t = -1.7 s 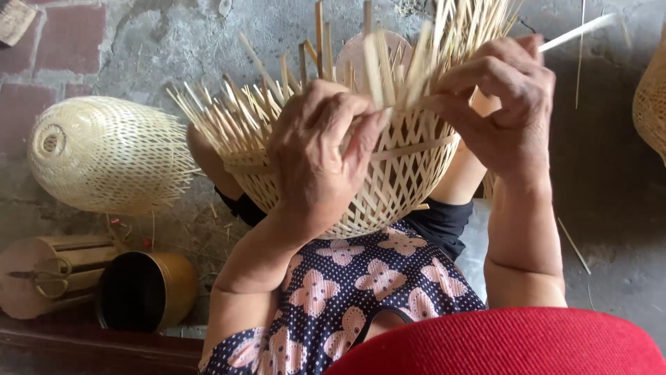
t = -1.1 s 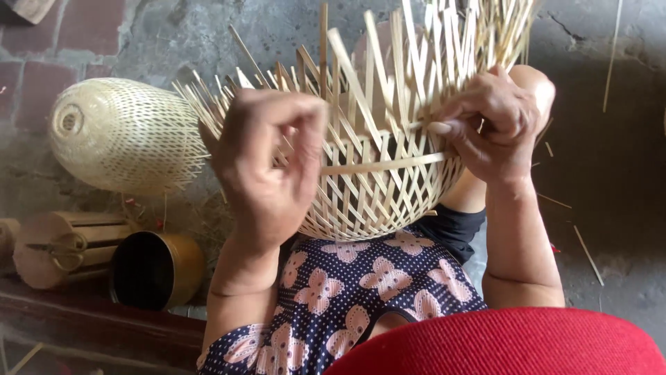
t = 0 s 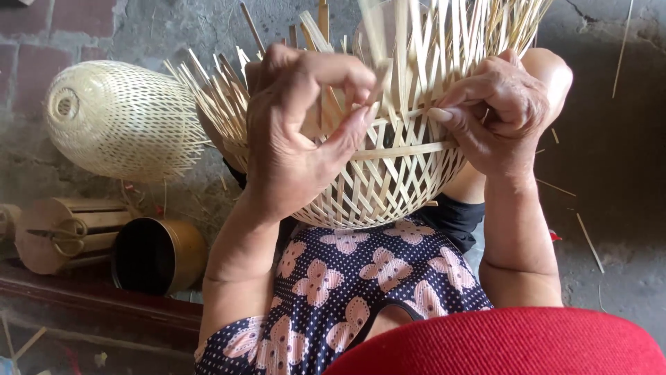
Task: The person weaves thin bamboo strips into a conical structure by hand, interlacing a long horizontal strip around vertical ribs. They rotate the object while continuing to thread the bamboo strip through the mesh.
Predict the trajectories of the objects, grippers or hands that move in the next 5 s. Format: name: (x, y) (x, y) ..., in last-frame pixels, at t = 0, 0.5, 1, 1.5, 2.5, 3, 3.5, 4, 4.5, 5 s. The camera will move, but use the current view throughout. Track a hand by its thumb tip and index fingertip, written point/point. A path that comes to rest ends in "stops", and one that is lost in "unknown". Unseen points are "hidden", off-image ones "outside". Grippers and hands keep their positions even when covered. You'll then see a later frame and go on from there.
unfinished woven bamboo basket: (354, 130) (363, 127) (369, 128) (364, 127) (346, 137) (346, 130) (349, 129) (348, 140) (343, 140) (333, 145)
long thin bamboo strip: (447, 108) (455, 108) (460, 110) (452, 107) (528, 88) (528, 88) (528, 88) (528, 88) (502, 144) (487, 158)
left hand: (376, 96)/(361, 79) (389, 87)/(367, 73) (406, 97)/(401, 93) (405, 78)/(395, 56) (186, 142)/(153, 120) (217, 128)/(206, 101) (220, 143)/(203, 112) (227, 145)/(190, 131) (340, 150)/(326, 135) (354, 154)/(334, 146)
right hand: (426, 111)/(454, 108) (421, 112)/(450, 107) (424, 111)/(448, 108) (423, 106)/(448, 105) (502, 101)/(502, 64) (490, 108)/(497, 59) (500, 132)/(509, 29) (517, 135)/(559, 26) (406, 114)/(400, 95) (367, 135)/(368, 107)

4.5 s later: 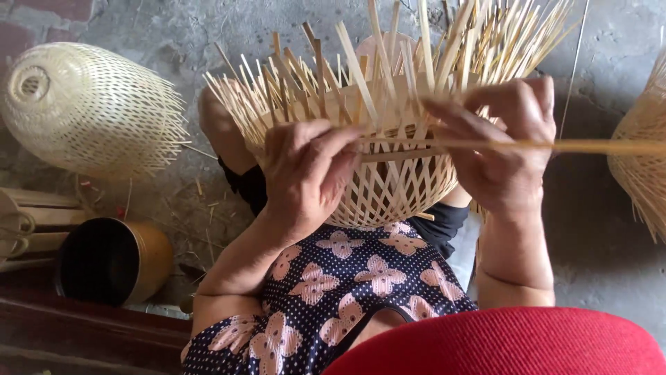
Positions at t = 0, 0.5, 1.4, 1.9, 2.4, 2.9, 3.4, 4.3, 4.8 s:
unfinished woven bamboo basket: (369, 135) (361, 138) (359, 139) (353, 134) (358, 137) (357, 137) (356, 137) (361, 133) (368, 134)
long thin bamboo strip: (520, 146) (510, 154) (497, 151) (493, 112) (506, 99) (452, 116) (443, 113) (444, 116) (446, 119)
left hand: (361, 146)/(355, 128) (377, 150)/(363, 139) (381, 152)/(357, 131) (378, 140)/(359, 136) (376, 131)/(358, 125) (337, 111)/(324, 94) (352, 119)/(337, 111) (381, 105)/(369, 101) (383, 110)/(368, 75)
right hand: (430, 118)/(431, 100) (396, 132)/(404, 106) (373, 141)/(396, 116) (411, 135)/(431, 111) (425, 117)/(453, 113) (428, 117)/(442, 123) (422, 116)/(437, 121) (414, 118)/(434, 123) (411, 121)/(429, 120)

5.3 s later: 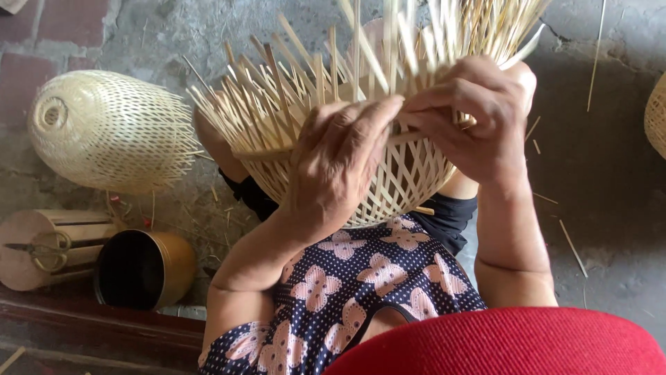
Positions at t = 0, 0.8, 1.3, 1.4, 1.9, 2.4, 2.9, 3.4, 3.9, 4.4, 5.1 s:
unfinished woven bamboo basket: (356, 130) (370, 131) (368, 130) (370, 129) (375, 129) (365, 130) (363, 131) (362, 133) (358, 133) (357, 132) (352, 142)
long thin bamboo strip: (458, 92) (543, 126) (541, 140) (546, 134) (541, 165) (533, 170) (530, 66) (513, 69) (475, 91) (449, 113) (439, 121)
left hand: (386, 127)/(391, 93) (396, 126)/(388, 120) (397, 123)/(389, 119) (395, 127)/(389, 122) (394, 133)/(389, 122) (399, 126)/(384, 128) (387, 120)/(383, 107) (393, 110)/(376, 112) (391, 101)/(375, 114) (355, 146)/(354, 134) (365, 128)/(352, 138)
right hand: (412, 114)/(426, 105) (406, 120)/(415, 78) (401, 116)/(414, 89) (399, 112)/(411, 94) (395, 125)/(400, 89) (404, 129)/(417, 106) (397, 128)/(405, 117) (427, 101)/(451, 81) (421, 114)/(441, 108) (423, 121)/(440, 110) (424, 122)/(439, 117)

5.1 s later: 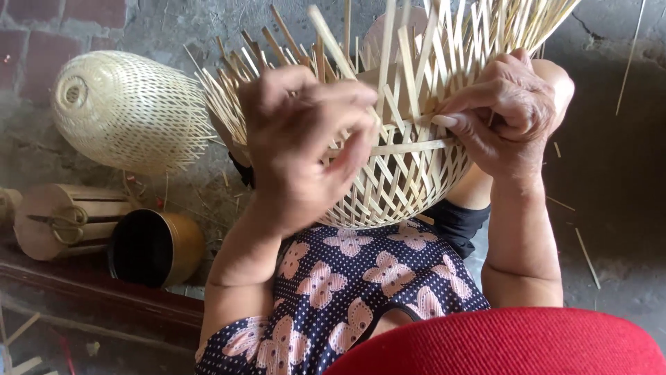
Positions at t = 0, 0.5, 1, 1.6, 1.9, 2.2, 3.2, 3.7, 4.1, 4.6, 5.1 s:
unfinished woven bamboo basket: (359, 130) (370, 128) (374, 124) (367, 131) (353, 134) (359, 144) (361, 136) (351, 136) (349, 137) (347, 136) (342, 137)
long thin bamboo strip: (453, 112) (463, 115) (461, 109) (548, 89) (548, 89) (548, 89) (547, 137) (534, 183) (530, 183) (525, 191) (515, 174)
left hand: (373, 116)/(358, 126) (390, 96)/(382, 87) (419, 92)/(407, 52) (393, 158)/(388, 130) (226, 118)/(198, 95) (255, 115)/(238, 97) (365, 150)/(358, 139) (370, 153)/(357, 147) (371, 149)/(353, 148) (363, 152)/(344, 150) (354, 154)/(338, 137)
right hand: (437, 113)/(453, 108) (439, 117)/(454, 110) (432, 112)/(453, 103) (528, 97)/(536, 67) (512, 107)/(514, 68) (513, 132)/(519, 86) (403, 136)/(420, 98) (381, 129)/(390, 104) (365, 152)/(365, 115) (365, 153)/(383, 114) (375, 151)/(392, 109)

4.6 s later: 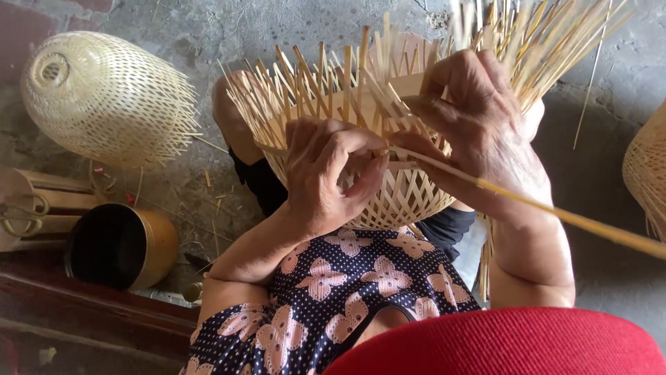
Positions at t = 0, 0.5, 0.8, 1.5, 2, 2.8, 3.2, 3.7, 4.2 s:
long thin bamboo strip: (520, 199) (513, 183) (511, 191) (510, 171) (512, 175) (519, 167) (529, 92) (524, 108) (524, 101)
left hand: (380, 154)/(368, 148) (372, 154)/(366, 134) (371, 150)/(365, 129) (370, 147)/(365, 125) (376, 152)/(368, 133) (391, 150)/(373, 148) (382, 150)/(376, 145) (383, 131)/(367, 132) (387, 131)/(374, 125)
right hand: (391, 152)/(412, 117) (396, 152)/(419, 113) (392, 148)/(403, 108) (379, 146)/(394, 105) (392, 154)/(406, 111) (431, 162)/(440, 133) (409, 136)/(430, 123) (450, 121)/(469, 114) (456, 114)/(470, 109)

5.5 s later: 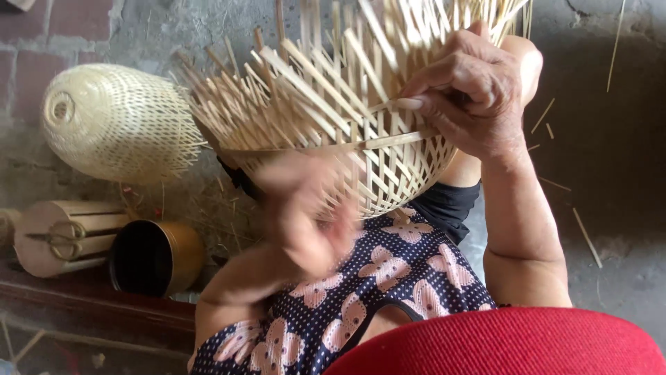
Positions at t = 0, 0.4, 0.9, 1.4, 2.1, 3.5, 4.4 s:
unfinished woven bamboo basket: (341, 123) (347, 117) (346, 117) (338, 120) (333, 131) stops
long thin bamboo strip: (437, 96) (439, 100) (434, 97) (432, 97) (454, 66) (456, 72) (452, 80)
left hand: (372, 186)/(332, 172) (397, 283)/(372, 170) (397, 290)/(366, 161) (397, 281)/(346, 160) (374, 240)/(339, 164) (328, 111)/(292, 102) (345, 108)/(330, 114)

